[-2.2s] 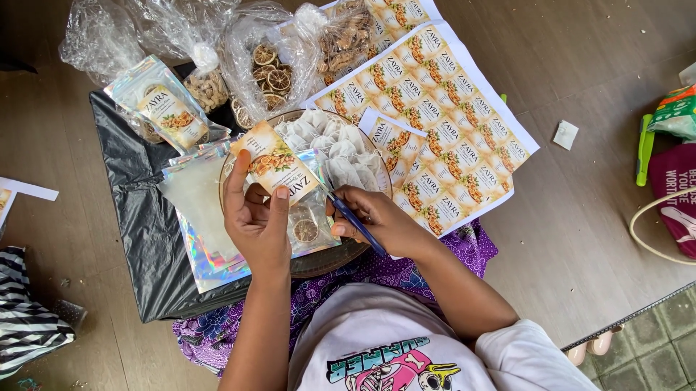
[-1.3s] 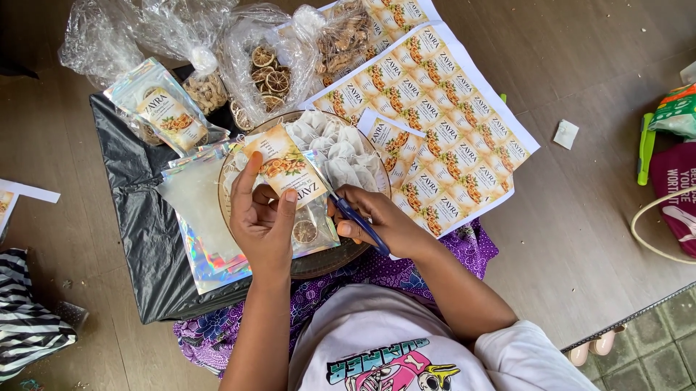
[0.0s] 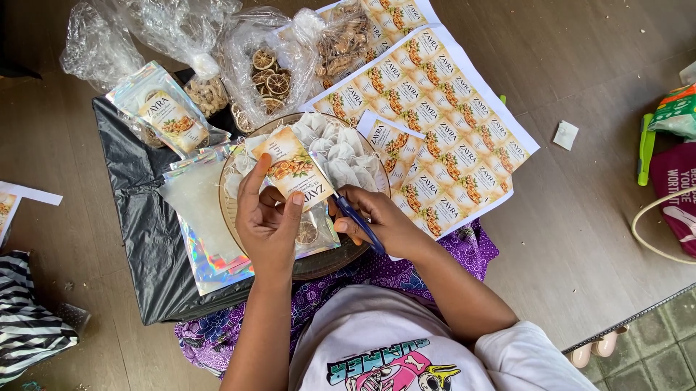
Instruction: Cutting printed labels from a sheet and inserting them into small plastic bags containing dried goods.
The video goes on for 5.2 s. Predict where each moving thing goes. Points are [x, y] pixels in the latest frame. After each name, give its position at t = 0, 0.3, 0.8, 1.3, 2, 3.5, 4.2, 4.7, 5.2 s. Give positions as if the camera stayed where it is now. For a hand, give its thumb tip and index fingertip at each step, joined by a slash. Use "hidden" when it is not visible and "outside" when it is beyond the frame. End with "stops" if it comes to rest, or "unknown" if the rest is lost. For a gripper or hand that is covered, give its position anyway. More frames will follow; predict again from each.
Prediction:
cut-out ZAYRA label: [294, 169] [294, 169] [300, 171] [305, 172] [314, 176] [298, 174] [276, 181] [248, 192] [298, 189]
blue-handled scissors: [347, 207] [346, 208] [349, 207] [352, 207] [356, 202] [404, 179] [443, 165] [420, 166] [395, 180]
left hand: [300, 192]/[260, 155] [301, 191]/[262, 155] [304, 192]/[268, 157] [311, 195]/[277, 157] [317, 199]/[288, 160] [297, 198]/[266, 165] [283, 204]/[241, 176] [250, 214]/[214, 190] [293, 205]/[278, 177]
right hand: [336, 221]/[334, 214] [335, 220]/[333, 214] [334, 220]/[334, 215] [336, 218]/[335, 212] [343, 213]/[337, 209] [377, 193]/[370, 195] [416, 195]/[434, 156] [408, 189]/[413, 162] [352, 207]/[341, 201]

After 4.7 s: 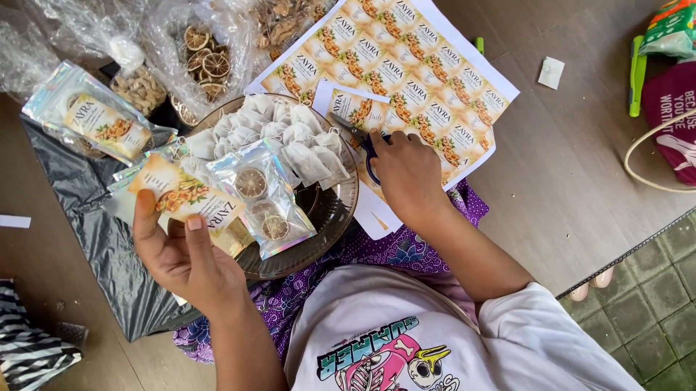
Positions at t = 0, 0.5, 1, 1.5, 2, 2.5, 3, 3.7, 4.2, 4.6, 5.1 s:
cut-out ZAYRA label: [186, 194] [244, 183] [263, 193] [261, 192] [266, 195] [277, 164] [264, 165] [309, 125] [317, 116] [303, 124] [303, 128]
blue-handled scissors: [368, 142] [376, 158] stops
holographic pouch with dried citrus slices: [261, 200] [261, 200] [261, 200] [261, 200] [261, 200] [261, 200] [231, 191] [229, 163] [252, 161] stops
left hand: [193, 219]/[145, 199] [242, 201]/[219, 172] [256, 206]/[249, 177] [251, 210]/[239, 178] [239, 204]/[183, 165] [206, 197]/[190, 187] [254, 210]/[189, 171] [257, 188]/[190, 144] [265, 195]/[224, 141] stops
right hand: [375, 161]/[378, 131] [312, 191]/[299, 187] [334, 217]/[335, 232] [324, 226]/[321, 196] [279, 184]/[267, 154] [281, 168]/[277, 165] [268, 165]/[268, 158] [303, 125]/[310, 125] [310, 119]/[319, 113] [300, 124]/[314, 116] [296, 125]/[308, 124]

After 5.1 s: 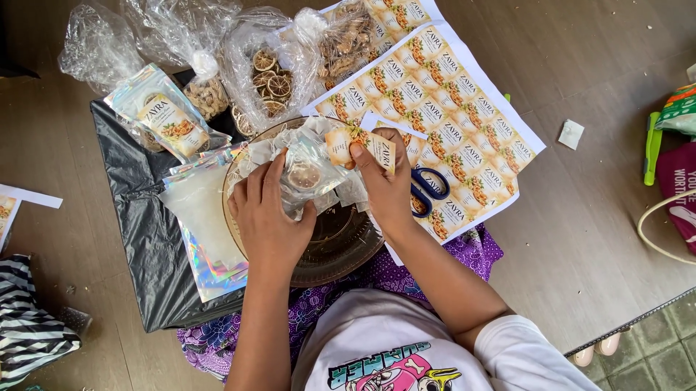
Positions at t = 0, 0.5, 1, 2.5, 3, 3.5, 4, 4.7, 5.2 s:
cut-out ZAYRA label: [361, 150] [359, 155] [354, 157] [349, 155] [344, 147] [331, 146] [336, 146] [315, 146] [298, 147]
holographic pouch with dried citrus slices: [308, 174] [305, 174] [305, 174] [304, 175] [300, 173] [296, 174] [299, 175] [293, 180] [302, 186]
left hand: [307, 205]/[285, 153] [305, 204]/[281, 151] [304, 204]/[281, 154] [302, 203]/[281, 150] [302, 202]/[273, 147] [301, 200]/[269, 147] [302, 203]/[270, 148] [308, 197]/[264, 148] [304, 195]/[286, 169]
right hand: [356, 146]/[366, 147] [339, 161]/[358, 153] [337, 159]/[351, 171] [325, 181]/[340, 152] [325, 162]/[344, 151] [311, 159]/[339, 138] [346, 164]/[345, 162] [319, 175]/[333, 157] [307, 155]/[312, 138]

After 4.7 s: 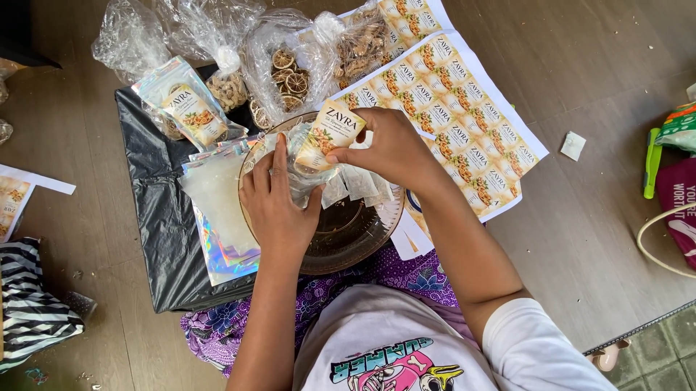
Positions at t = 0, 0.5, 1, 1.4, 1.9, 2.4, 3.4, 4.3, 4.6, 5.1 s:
cut-out ZAYRA label: [329, 136] [314, 135] [311, 131] [310, 129] [308, 137] [308, 146] [300, 134] [305, 147] [308, 150] [309, 155]
left hand: [319, 187]/[282, 135] [316, 184]/[300, 159] [313, 180]/[304, 162] [310, 179]/[300, 162] [308, 183]/[296, 160] [296, 184]/[292, 157] [311, 186]/[284, 152] [301, 195]/[283, 152] [307, 195]/[294, 155] [310, 194]/[296, 157]
right hand: [333, 163]/[346, 148] [323, 142]/[328, 128] [316, 127]/[318, 114] [317, 128]/[321, 119] [317, 128]/[328, 125] [307, 108]/[342, 128] [315, 147]/[341, 123] [310, 137]/[344, 130] [317, 140]/[336, 139] [315, 140]/[346, 142]

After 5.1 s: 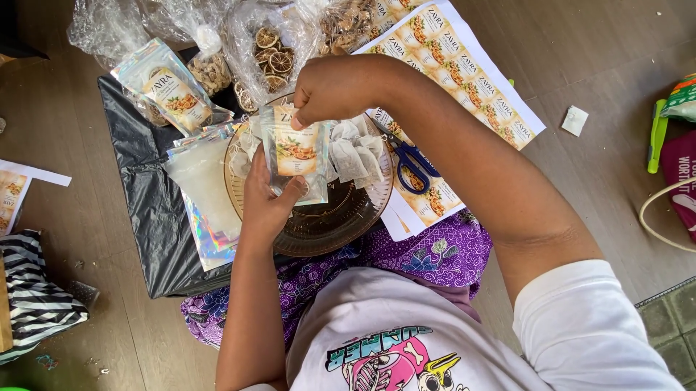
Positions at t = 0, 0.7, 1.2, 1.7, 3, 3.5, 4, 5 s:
cut-out ZAYRA label: [296, 140] [290, 144] [294, 157] [296, 162] [300, 167] [298, 166] [293, 164] [302, 183]
holographic pouch with dried citrus slices: [296, 157] [291, 155] [295, 158] [294, 159] [297, 162] [294, 159] [291, 159] [297, 179]
left hand: [299, 181]/[283, 143] [268, 161]/[266, 144] [265, 158]/[276, 138] [268, 158]/[281, 137] [299, 174]/[292, 150] [295, 173]/[290, 144] [292, 170]/[287, 150] [274, 159]/[288, 156]
right hand: [302, 124]/[334, 125] [298, 125]/[303, 117] [304, 130]/[314, 126] [306, 150]/[307, 137] [305, 146]/[322, 130] [307, 143]/[304, 131] [303, 144]/[299, 132] [291, 157]/[294, 145]

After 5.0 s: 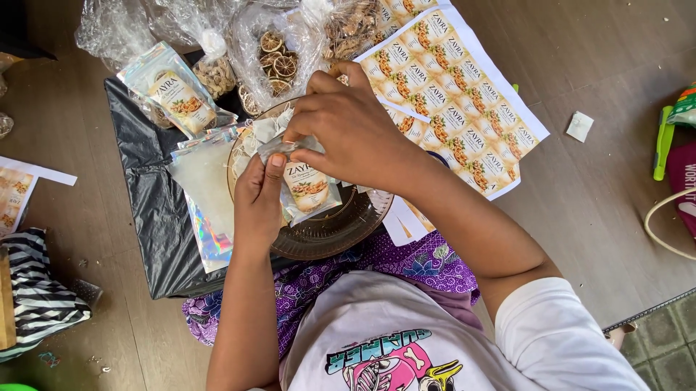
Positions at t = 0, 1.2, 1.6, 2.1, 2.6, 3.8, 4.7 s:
cut-out ZAYRA label: [307, 182] [309, 194] [312, 185] [297, 187] [306, 176] [320, 182] [318, 191]
left hand: [279, 158]/[293, 156] [262, 174]/[268, 159] [277, 162]/[277, 159] [263, 157]/[268, 161] [270, 151]/[273, 156] [295, 160]/[291, 161] [308, 163]/[300, 159]
right hand: [296, 157]/[298, 145] [316, 165]/[306, 164] [312, 161]/[307, 157] [307, 162]/[300, 154] [304, 158]/[307, 124] [319, 158]/[322, 151] [310, 163]/[318, 159]

